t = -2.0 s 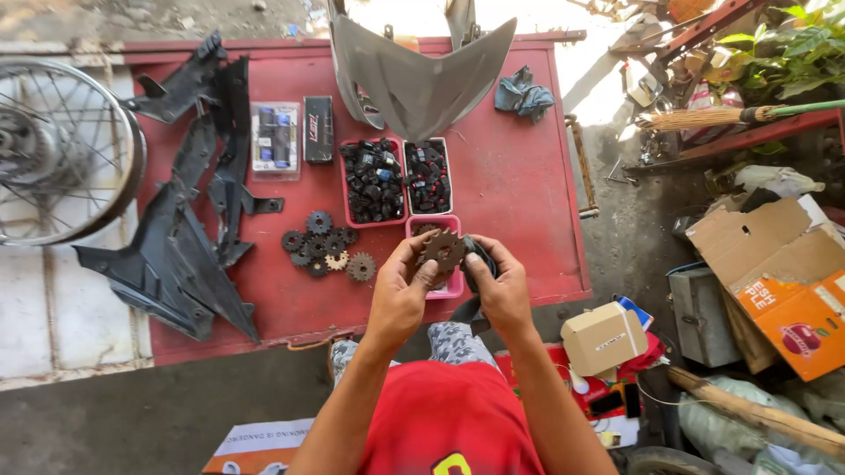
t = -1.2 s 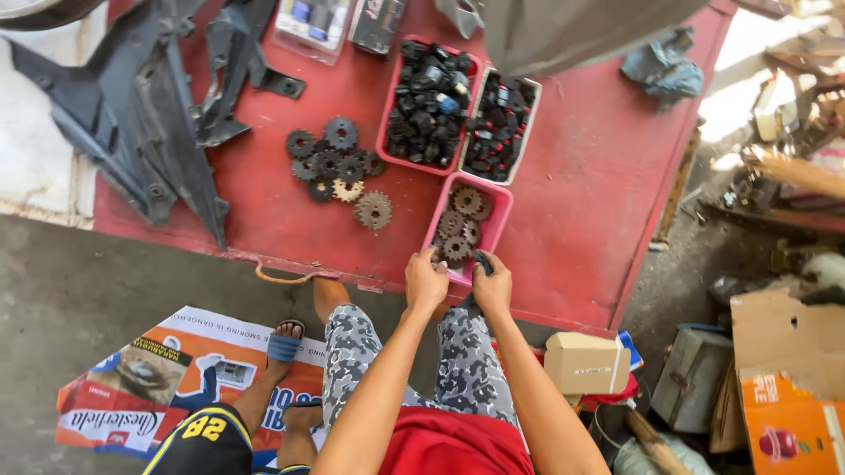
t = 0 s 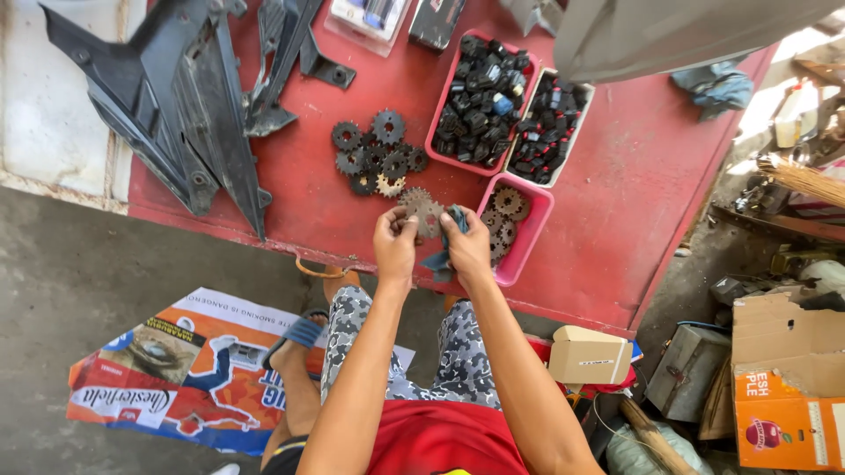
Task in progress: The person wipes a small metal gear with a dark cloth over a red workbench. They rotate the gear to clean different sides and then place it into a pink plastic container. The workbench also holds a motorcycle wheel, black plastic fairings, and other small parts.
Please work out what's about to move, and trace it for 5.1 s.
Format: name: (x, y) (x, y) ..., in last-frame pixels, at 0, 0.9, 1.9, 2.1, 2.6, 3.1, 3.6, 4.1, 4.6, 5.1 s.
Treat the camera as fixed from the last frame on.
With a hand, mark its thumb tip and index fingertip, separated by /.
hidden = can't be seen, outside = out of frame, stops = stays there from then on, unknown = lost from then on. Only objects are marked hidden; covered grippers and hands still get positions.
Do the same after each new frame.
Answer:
small brown metal gear: (425, 220) outside outside outside hidden hidden hidden outside hidden hidden
dark grey wiping cloth: (448, 241) outside hidden hidden hidden hidden hidden hidden outside outside
left hand: (415, 218)/(405, 210) outside outside outside unknown
right hand: (444, 217)/(449, 209) outside unknown

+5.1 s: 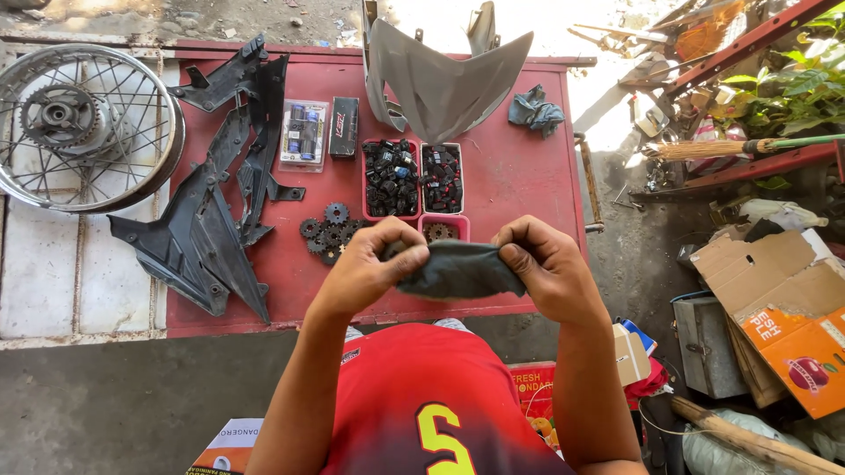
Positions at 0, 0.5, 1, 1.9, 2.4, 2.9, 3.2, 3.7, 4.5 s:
small brown metal gear: hidden hidden (434, 264) (445, 253) (446, 251) (448, 253) (449, 257) (455, 267) (447, 261)
dark grey wiping cloth: (458, 269) (464, 259) (476, 264) (469, 270) (481, 284) (485, 280) (493, 282) (493, 294) (483, 297)
left hand: (424, 253)/(428, 252) (459, 272)/(463, 259) (454, 271)/(462, 258) (445, 249)/(456, 216) (455, 264)/(459, 226) (461, 262)/(463, 231) (471, 268)/(472, 234) (462, 286)/(468, 253) (465, 289)/(458, 250)
right hand: (506, 242)/(498, 248) (466, 256)/(465, 257) (467, 269)/(456, 251) (466, 255)/(457, 249) (466, 270)/(464, 255) (456, 282)/(462, 260) (473, 276)/(470, 280) (456, 296)/(463, 296) (473, 281)/(474, 290)

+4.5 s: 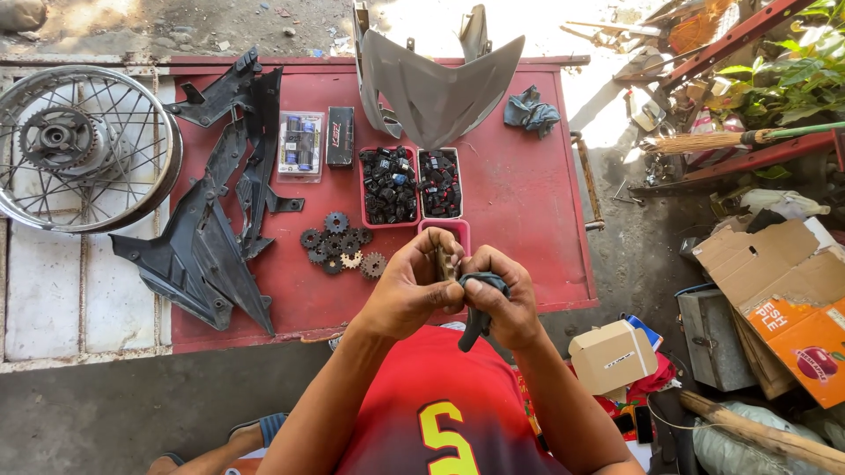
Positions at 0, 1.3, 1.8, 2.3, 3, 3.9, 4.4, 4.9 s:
small brown metal gear: (444, 264) (438, 257) (440, 257) (442, 260) (439, 273) (437, 268) (422, 255) (425, 255)
dark grey wiping cloth: (482, 298) (519, 282) (498, 282) (492, 287) (485, 303) (479, 311) (488, 315) (483, 296)
left hand: (463, 291)/(455, 252) (456, 270)/(450, 224) (456, 271)/(450, 226) (460, 277)/(453, 235) (456, 302)/(448, 258) (457, 294)/(446, 264) (453, 271)/(431, 240) (452, 272)/(432, 242)
right hand: (471, 283)/(472, 291) (499, 263)/(494, 257) (477, 267)/(475, 262) (466, 285)/(469, 271) (462, 293)/(455, 296) (466, 285)/(452, 292) (477, 297)/(478, 295) (461, 270)/(473, 283)

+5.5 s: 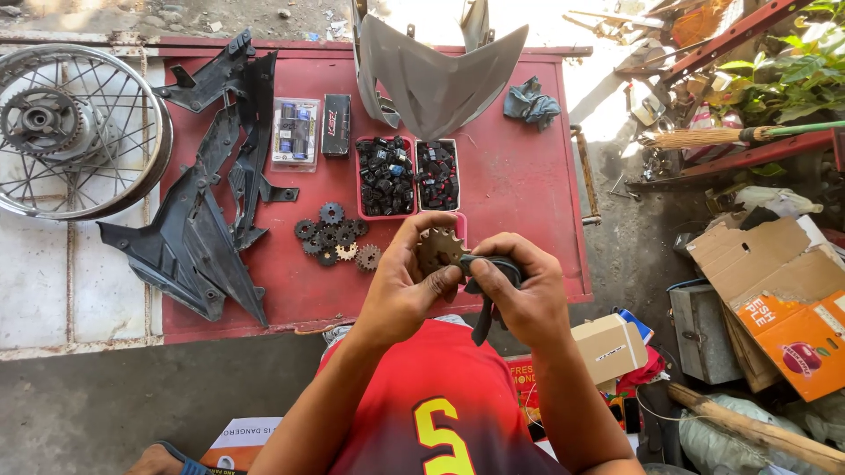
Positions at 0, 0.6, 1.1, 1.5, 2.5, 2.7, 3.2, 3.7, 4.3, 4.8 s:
small brown metal gear: (438, 252) (436, 263) (431, 266) (435, 256) (445, 266) (446, 264) (451, 266) (436, 257) (442, 263) (441, 265)
dark grey wiping cloth: (490, 281) (467, 308) (470, 310) (492, 292) (503, 287) (491, 287) (481, 272) (497, 268) (490, 269) (482, 275)
left hand: (461, 267)/(454, 220) (460, 269)/(450, 248) (450, 273)/(443, 257) (454, 270)/(438, 232) (461, 265)/(452, 257) (457, 263)/(453, 261) (450, 262)/(464, 241) (448, 257)/(450, 227) (451, 263)/(457, 235) (448, 262)/(453, 226)
right hand: (477, 261)/(476, 257) (469, 263)/(467, 260) (461, 270)/(456, 265) (487, 259)/(481, 248) (477, 263)/(470, 251) (459, 271)/(460, 249) (464, 252)/(466, 248) (472, 255)/(473, 253) (463, 254)/(459, 243) (451, 261)/(455, 249)

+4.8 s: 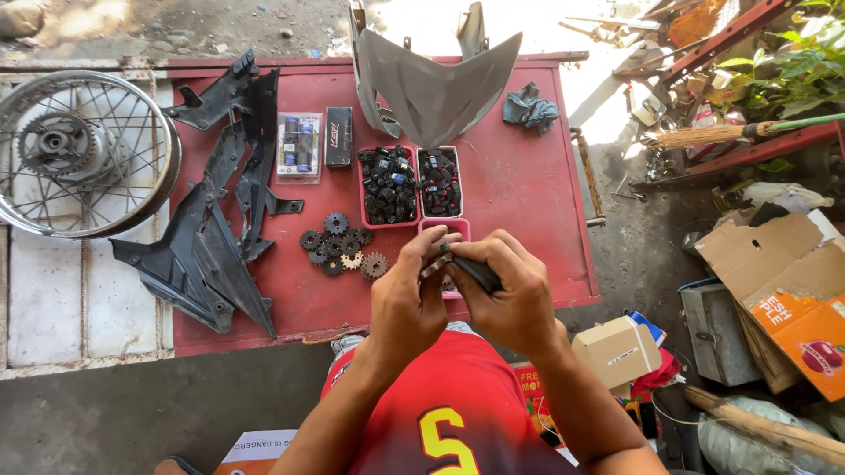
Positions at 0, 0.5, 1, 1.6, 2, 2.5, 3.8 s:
small brown metal gear: (434, 264) (427, 255) (423, 257) (419, 253) (419, 248) (414, 250) (422, 243)
dark grey wiping cloth: (475, 272) (466, 264) (467, 257) (455, 267) (461, 257) (452, 249) (462, 239)
left hand: (441, 260)/(445, 225) (439, 256)/(447, 233) (448, 250)/(438, 206) (424, 255)/(433, 231) (431, 241)/(428, 222) (431, 245)/(429, 232) (446, 248)/(442, 215)
right hand: (445, 259)/(448, 247) (444, 247)/(447, 246) (443, 246)/(437, 231) (434, 243)/(430, 241) (442, 238)/(441, 240) (428, 234)/(431, 226) (446, 232)/(444, 226)

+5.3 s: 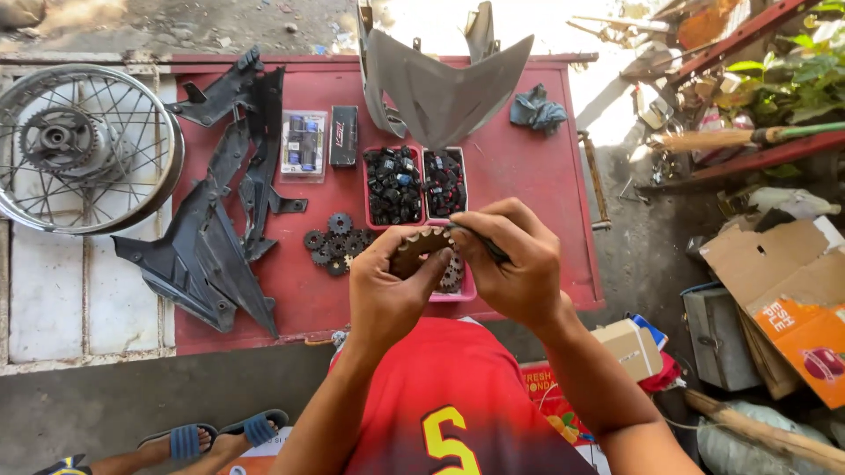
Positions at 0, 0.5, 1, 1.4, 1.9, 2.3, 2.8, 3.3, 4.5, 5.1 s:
small brown metal gear: (422, 251) (435, 246) (437, 261) (436, 256) (427, 242) (422, 230) (432, 243) (434, 234) (435, 243) (440, 246)
dark grey wiping cloth: (486, 244) (482, 252) (482, 258) (489, 249) (473, 241) (464, 242) (478, 233) (473, 231) (484, 237) (469, 236)
left hand: (450, 254)/(439, 237) (447, 251)/(444, 239) (456, 273)/(449, 256) (451, 271)/(450, 252) (448, 246)/(439, 234) (442, 231)/(432, 222) (462, 242)/(455, 235) (450, 238)/(445, 230) (462, 243)/(462, 236) (466, 247)/(463, 241)
right hand: (453, 226)/(452, 217) (456, 240)/(450, 231) (462, 262)/(446, 241) (462, 257)/(460, 243) (447, 236)/(445, 209) (446, 223)/(451, 236) (457, 215)/(455, 208) (455, 223)/(453, 205) (469, 225)/(453, 201) (466, 225)/(477, 254)

